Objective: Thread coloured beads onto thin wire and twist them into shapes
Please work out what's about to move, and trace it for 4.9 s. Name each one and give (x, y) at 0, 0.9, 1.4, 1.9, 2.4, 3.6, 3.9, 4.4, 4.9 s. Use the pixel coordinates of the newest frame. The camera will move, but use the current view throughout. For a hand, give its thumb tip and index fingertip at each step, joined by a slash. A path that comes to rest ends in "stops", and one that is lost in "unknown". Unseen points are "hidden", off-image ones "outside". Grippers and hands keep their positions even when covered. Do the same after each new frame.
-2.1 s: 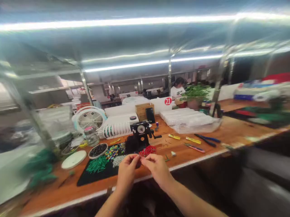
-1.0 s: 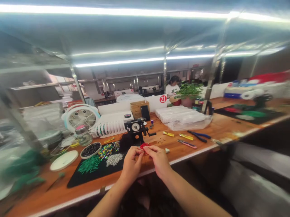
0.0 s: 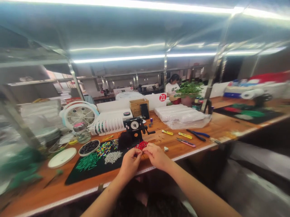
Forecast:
thin wire with green beads: (143, 152) (141, 157) (143, 158) (145, 159) (145, 160) (152, 169) (154, 172) (154, 163) (145, 168)
left hand: (141, 153)/(143, 155) (140, 160)/(142, 161) (142, 160)/(149, 160) (145, 159)/(145, 165) (145, 160)/(146, 166) (156, 173)/(159, 179) (159, 174)/(161, 178) (151, 170)/(151, 174) (145, 171)/(145, 174)
right hand: (146, 151)/(142, 155) (146, 157)/(144, 162) (147, 157)/(145, 163) (149, 157)/(148, 161) (149, 158)/(150, 162) (146, 159)/(147, 163) (142, 165)/(140, 164) (159, 155)/(160, 159) (143, 155)/(142, 158)

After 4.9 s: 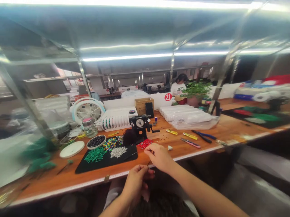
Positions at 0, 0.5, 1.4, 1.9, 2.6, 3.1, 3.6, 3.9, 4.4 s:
thin wire with green beads: (149, 163) (151, 168) (149, 165) (145, 160) (142, 157) (142, 157) (140, 160) (140, 160) (139, 158)
left hand: (149, 166)/(149, 170) (150, 166)/(150, 170) (139, 162)/(139, 163) (138, 160)/(137, 162) (142, 158)/(138, 161) (141, 159)/(138, 162) (137, 158)/(136, 160) stops
right hand: (147, 151)/(146, 154) (131, 151)/(131, 149) (147, 173)/(144, 176) (147, 160)/(145, 162) (147, 155)/(146, 155) (148, 154)/(146, 159) (144, 162)/(143, 165) (148, 162)/(144, 164) (144, 159)/(141, 162)

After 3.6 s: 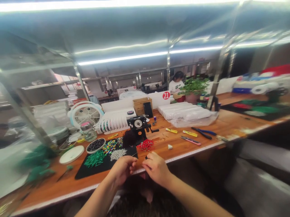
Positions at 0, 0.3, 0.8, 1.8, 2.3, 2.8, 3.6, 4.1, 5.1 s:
thin wire with green beads: (140, 162) (140, 161) (139, 159) (140, 153) (137, 157) (136, 151) (136, 156) (133, 161) (132, 154)
left hand: (137, 160)/(135, 162) (135, 160)/(134, 161) (136, 161)/(134, 164) (136, 154)/(137, 157) (137, 158)/(136, 160) (135, 157)/(137, 160) (131, 158)/(135, 160) (132, 156)/(132, 159) (129, 157)/(133, 157)
right hand: (145, 163)/(144, 166) (148, 163)/(144, 166) (144, 160)/(142, 163) (140, 147)/(141, 149) (141, 161)/(135, 163) (139, 145)/(137, 147) (134, 147)/(133, 150) (135, 162)/(135, 167) (133, 150)/(129, 153)

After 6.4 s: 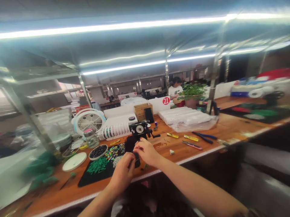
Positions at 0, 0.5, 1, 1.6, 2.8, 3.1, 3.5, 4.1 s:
thin wire with green beads: (138, 160) (136, 160) (144, 160) (145, 163) stops
left hand: (134, 161)/(137, 162) (135, 159)/(137, 163) (142, 154)/(143, 155) (143, 160)/(143, 162) stops
right hand: (136, 150)/(136, 153) (140, 162)/(135, 166) (143, 148)/(143, 152) (148, 149)/(148, 152) (144, 155)/(146, 155) (145, 154)/(147, 156) (146, 161)/(149, 163) (146, 160)/(149, 160)

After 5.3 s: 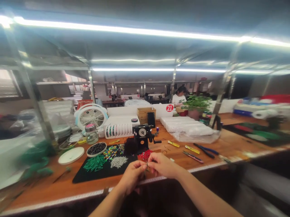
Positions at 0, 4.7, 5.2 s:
right hand: (149, 167)/(150, 166) (140, 162)/(140, 162) (133, 169)/(136, 173)

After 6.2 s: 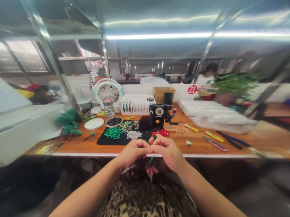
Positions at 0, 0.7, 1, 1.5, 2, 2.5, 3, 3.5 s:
thin wire with green beads: (152, 157) (152, 157) (153, 160) (152, 168) (154, 168) (150, 152) (153, 152) (154, 152)
left hand: (152, 151)/(149, 153) (154, 156)/(151, 158) (155, 159)/(152, 162) (155, 165)/(153, 171) (154, 165)/(151, 170) (150, 150)/(148, 154) (154, 151)/(154, 155) (154, 149)/(156, 153)
right hand: (151, 147)/(155, 150) (152, 149)/(154, 153) (152, 152)/(153, 151) (156, 163)/(154, 166) (156, 155)/(151, 156) (150, 152)/(149, 156) (153, 152)/(151, 157) (155, 152)/(153, 158)

